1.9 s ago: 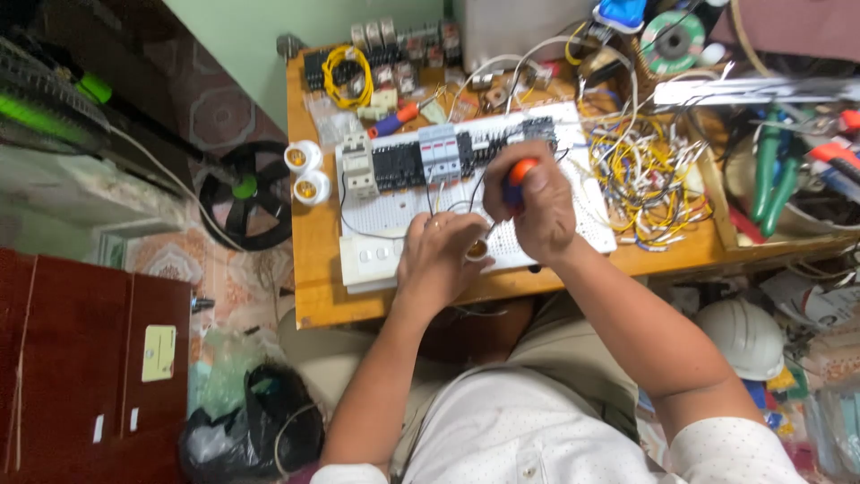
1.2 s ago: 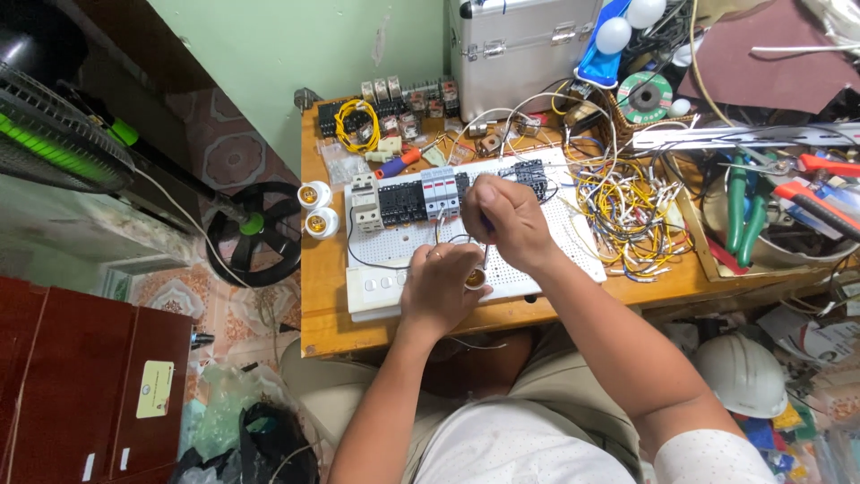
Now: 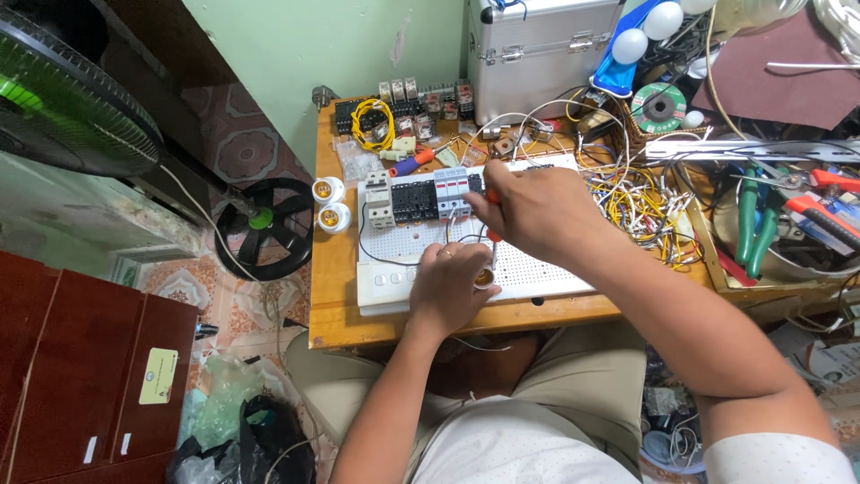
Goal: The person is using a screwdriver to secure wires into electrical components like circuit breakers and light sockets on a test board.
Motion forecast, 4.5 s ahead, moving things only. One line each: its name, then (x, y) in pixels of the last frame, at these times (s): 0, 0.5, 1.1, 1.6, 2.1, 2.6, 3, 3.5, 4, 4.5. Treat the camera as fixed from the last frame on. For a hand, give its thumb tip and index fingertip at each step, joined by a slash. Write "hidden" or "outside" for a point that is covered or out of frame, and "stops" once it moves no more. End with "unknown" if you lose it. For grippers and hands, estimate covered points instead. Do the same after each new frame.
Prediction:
screwdriver with blue and orange handle: (494, 233) (501, 231) (504, 225) (504, 233) (506, 230) (503, 233) (505, 232) (503, 229) (511, 223) (507, 232)
right hand: (470, 193)/(498, 196) (487, 214)/(493, 199) (494, 241)/(493, 210) (487, 230)/(492, 203) (510, 230)/(486, 207) (494, 224)/(482, 207) (497, 226)/(490, 208) (495, 230)/(494, 201) (496, 206)/(510, 185) (497, 219)/(498, 199)

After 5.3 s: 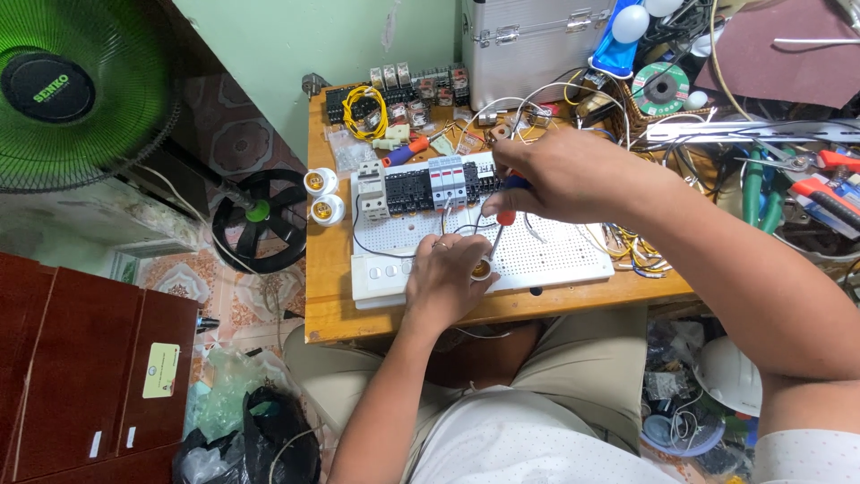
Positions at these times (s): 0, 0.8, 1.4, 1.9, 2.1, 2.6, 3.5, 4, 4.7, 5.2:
screwdriver with blue and orange handle: (507, 215) (504, 221) (503, 227) (493, 225) (496, 230) (500, 228) (516, 224) (519, 221) (612, 247) (619, 263)
left hand: (488, 275)/(489, 254) (505, 253)/(505, 226) (497, 234)/(506, 231) (499, 238)/(497, 233) (503, 234)/(498, 230) (504, 237)/(499, 230) (481, 262)/(486, 253) (479, 263)/(484, 255) (483, 271)/(486, 257) (484, 245)/(488, 244)
right hand: (495, 200)/(502, 174) (487, 203)/(488, 172) (486, 206)/(508, 191) (491, 219)/(479, 186) (477, 213)/(487, 190) (500, 225)/(484, 198) (502, 227)/(491, 211) (507, 227)/(500, 209) (639, 224)/(649, 228) (646, 244)/(654, 248)

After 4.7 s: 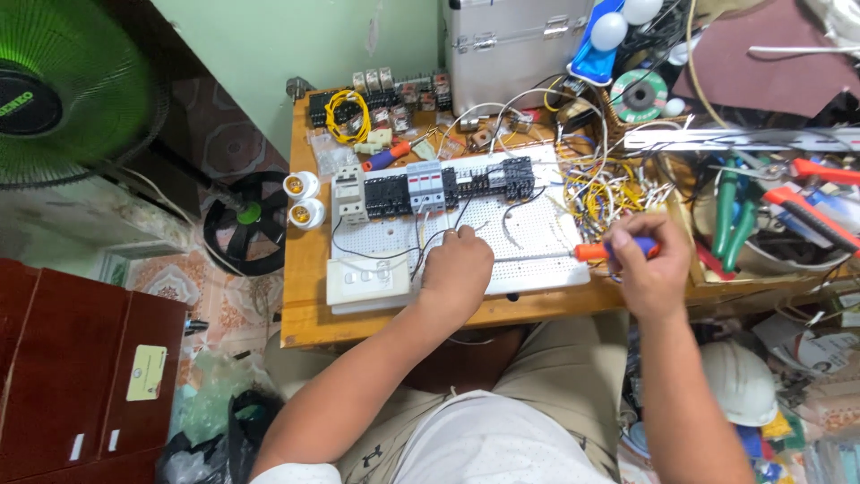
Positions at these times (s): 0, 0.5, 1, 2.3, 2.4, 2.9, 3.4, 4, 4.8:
screwdriver with blue and orange handle: (591, 251) (599, 268) (598, 269) (593, 278) stops
left hand: (465, 274)/(468, 261) (466, 249)/(470, 248) (410, 109)/(413, 119) outside/(413, 473) outside/(413, 469) outside/(425, 472) outside/(428, 472) outside/(408, 474) outside
right hand: (617, 229)/(627, 232) (625, 249)/(634, 253) (625, 254)/(636, 257) (613, 257)/(622, 259) (613, 257)/(621, 260) (611, 259)/(621, 260) (616, 255)/(626, 258) (613, 252)/(617, 248) (611, 256)/(619, 254)

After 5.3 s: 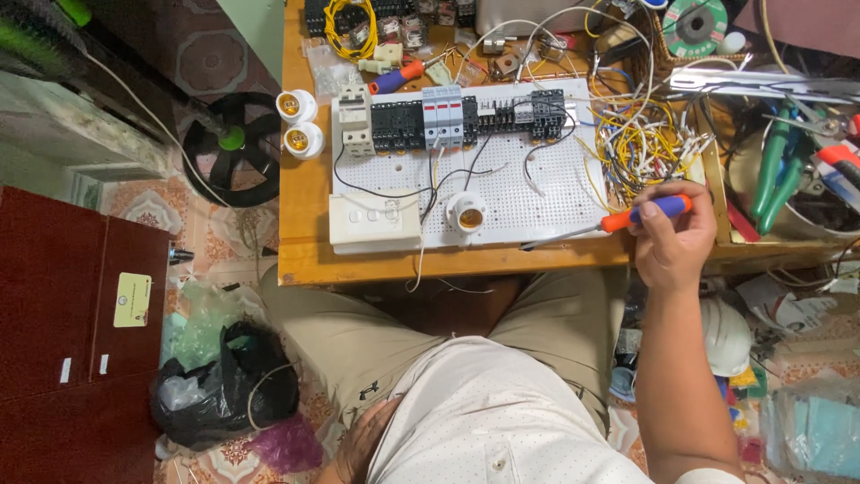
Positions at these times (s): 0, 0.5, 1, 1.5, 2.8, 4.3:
screwdriver with blue and orange handle: (617, 221) (610, 157) (479, 161) (479, 165) (462, 173) (460, 162)
left hand: (406, 462)/(405, 406) (427, 302)/(413, 270) (455, 236)/(446, 194) (462, 238)/(449, 213) (465, 228)/(449, 203) (461, 228)/(448, 207)
right hand: (647, 204)/(664, 196) (653, 140)/(659, 100) (519, 126)/(486, 137) (517, 129)/(469, 144) (448, 133)/(448, 189) (445, 168)/(439, 147)

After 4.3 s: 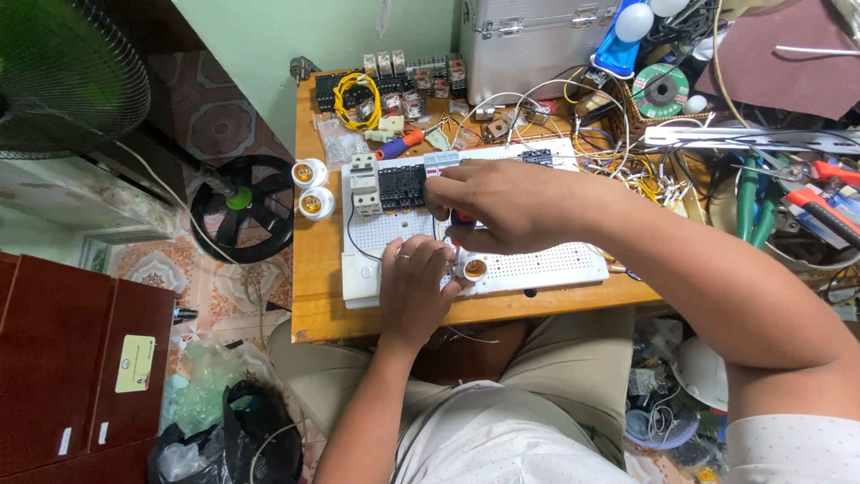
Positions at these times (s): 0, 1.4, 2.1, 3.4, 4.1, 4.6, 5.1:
right hand: (449, 228)/(442, 209) (451, 230)/(428, 193) (460, 239)/(441, 205) (449, 209)/(447, 179) (439, 214)/(441, 187) (443, 209)/(440, 182) (450, 221)/(438, 193)

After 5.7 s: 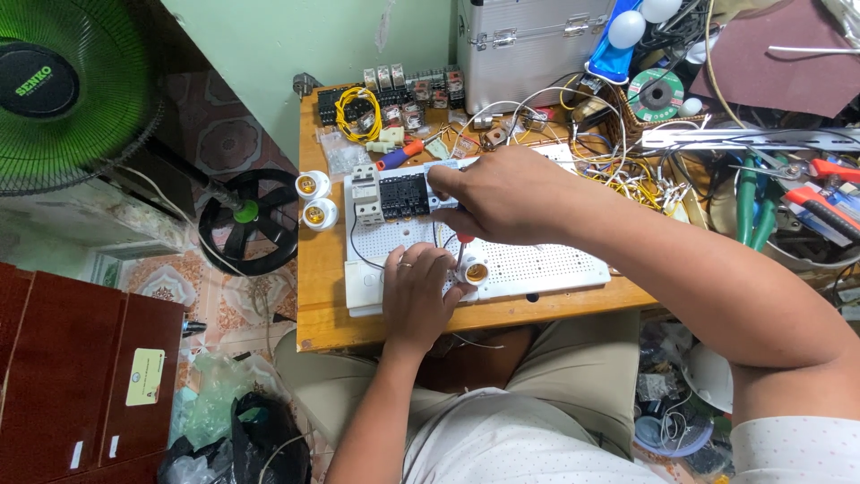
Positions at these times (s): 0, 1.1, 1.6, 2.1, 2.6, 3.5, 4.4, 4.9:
screwdriver with blue and orange handle: (465, 235) (456, 229) (461, 225) (466, 229) (464, 244) (472, 237) (561, 209) (560, 222)
left hand: (466, 281)/(453, 266) (465, 279)/(451, 261) (467, 283)/(454, 265) (460, 272)/(453, 262) (460, 268)/(456, 258) (457, 271)/(457, 264) (458, 269)/(455, 268) (420, 211)/(426, 208)
right hand: (444, 212)/(441, 188) (437, 234)/(439, 209) (443, 223)/(442, 200) (452, 242)/(441, 217) (464, 250)/(440, 239) (465, 240)/(448, 225) (546, 230)/(552, 196) (550, 232)/(558, 204)

